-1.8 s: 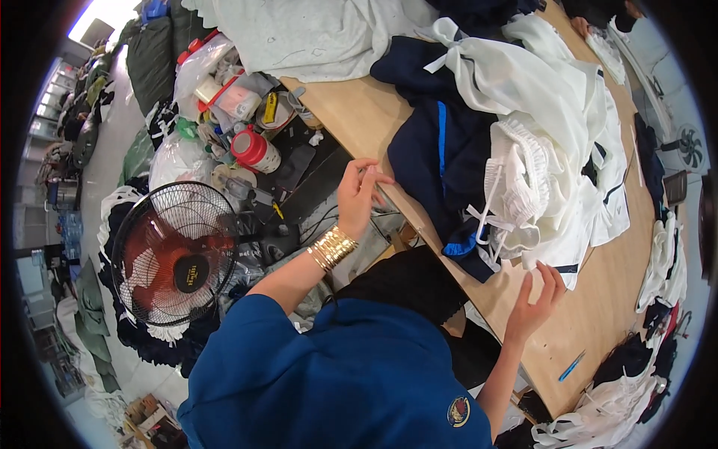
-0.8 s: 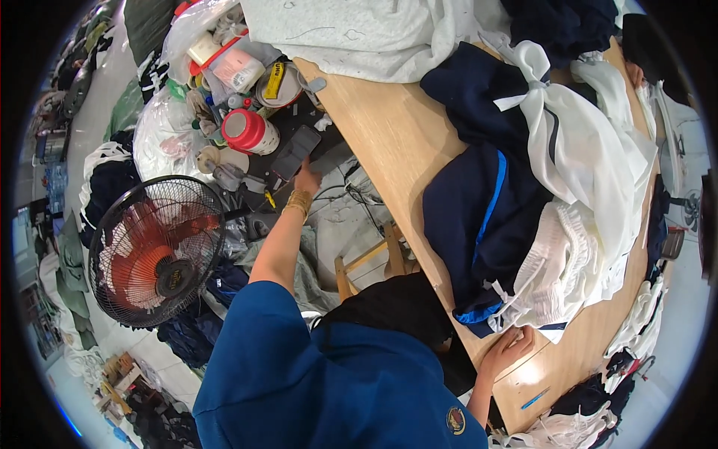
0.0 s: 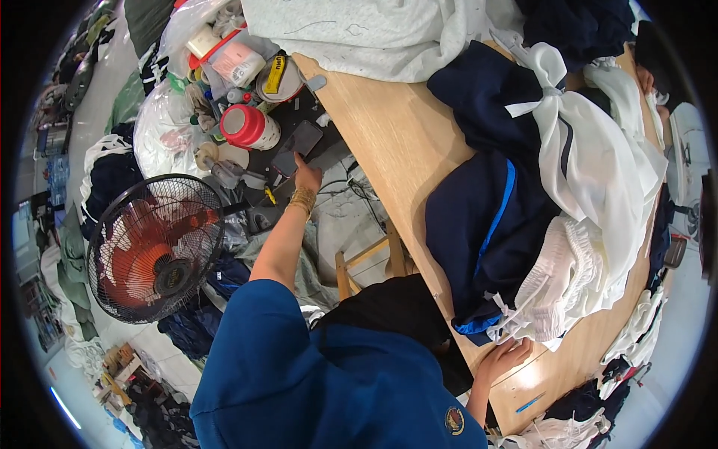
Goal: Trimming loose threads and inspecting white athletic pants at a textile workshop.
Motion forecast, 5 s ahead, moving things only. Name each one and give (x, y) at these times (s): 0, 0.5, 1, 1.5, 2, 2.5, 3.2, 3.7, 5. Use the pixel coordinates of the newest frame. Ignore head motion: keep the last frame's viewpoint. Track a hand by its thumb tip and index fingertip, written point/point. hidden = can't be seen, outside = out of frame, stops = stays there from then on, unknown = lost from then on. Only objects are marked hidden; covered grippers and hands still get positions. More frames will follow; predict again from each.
left hand: (316, 170)/(293, 151) (320, 175)/(298, 150) (318, 176)/(298, 156) (304, 161)/(283, 144) (329, 158)/(312, 134) (312, 147)/(309, 121) (304, 185)/(279, 172) (344, 272)/(355, 267) (388, 396)/(392, 386)
right hand: (511, 339)/(527, 335) (512, 340)/(526, 336) (510, 338)/(528, 335) (509, 338)/(526, 333) (510, 340)/(524, 335) (507, 335)/(522, 330) (508, 335)/(523, 329) (439, 396)/(450, 392) (417, 390)/(419, 391)

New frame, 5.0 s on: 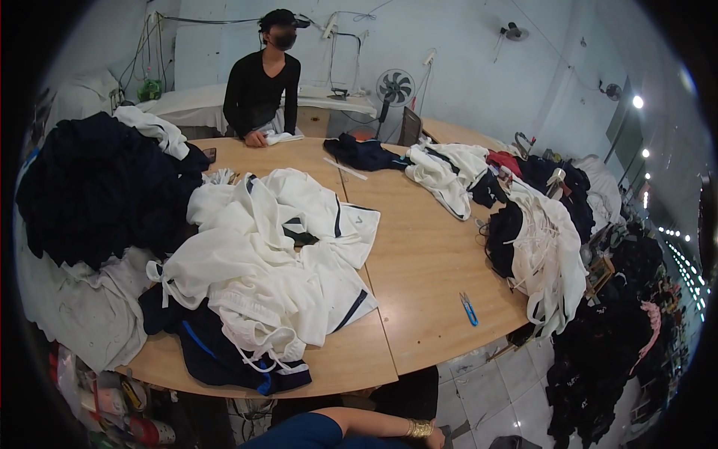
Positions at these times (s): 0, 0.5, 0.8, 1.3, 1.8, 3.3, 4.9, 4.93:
left hand: outside/(432, 446) outside/(422, 445) outside/(418, 446) outside/(417, 444) outside outside/(429, 446) outside outside
right hand: (445, 422)/(452, 420) outside outside outside outside outside stops

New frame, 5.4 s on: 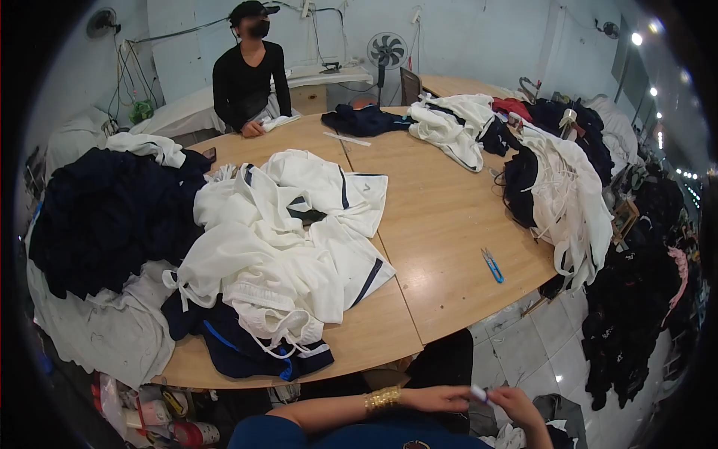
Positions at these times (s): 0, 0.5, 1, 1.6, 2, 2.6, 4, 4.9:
small white nasal inhaler tube: (484, 396) (410, 357) (412, 352) (407, 359) (404, 368) (423, 346) (474, 359) (425, 364)
small white inhaler cap: (476, 391) (407, 346) (407, 341) (404, 346) (376, 336) (406, 396) (304, 307) (301, 307)
left hand: (461, 406)/(474, 399) (407, 348)/(420, 349) (423, 347)/(430, 340) (402, 350)/(415, 342) (393, 335)/(401, 336) (441, 427)/(444, 414) (313, 299)/(312, 296) (310, 299)/(309, 297)
right hand: (488, 396)/(482, 403) (415, 364)/(398, 358) (408, 362)/(403, 360) (407, 364)/(399, 367) (403, 375)/(398, 373) (418, 356)/(415, 346) (491, 387)/(454, 365) (511, 403)/(441, 413)

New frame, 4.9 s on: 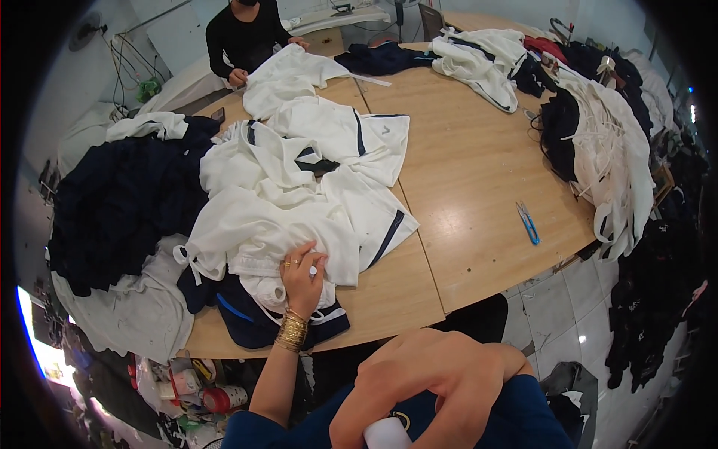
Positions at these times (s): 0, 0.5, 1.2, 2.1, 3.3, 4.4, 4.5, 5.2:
small white nasal inhaler tube: (387, 436) (430, 407) (487, 417) (466, 404) outside (504, 429) (501, 421) outside
right hand: outside (432, 415)/(388, 395) outside (442, 424)/(423, 387) outside outside (464, 441)/(465, 418) outside

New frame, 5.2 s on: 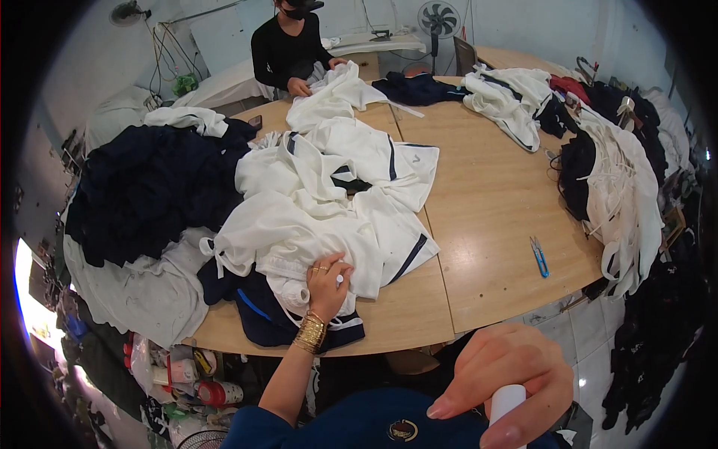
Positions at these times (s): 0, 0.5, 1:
small white nasal inhaler tube: (507, 415) (510, 424) (480, 402)
small white inhaler cap: (338, 283) (339, 286) (380, 309)
right hand: outside/(468, 446) outside (502, 433)/(462, 412)

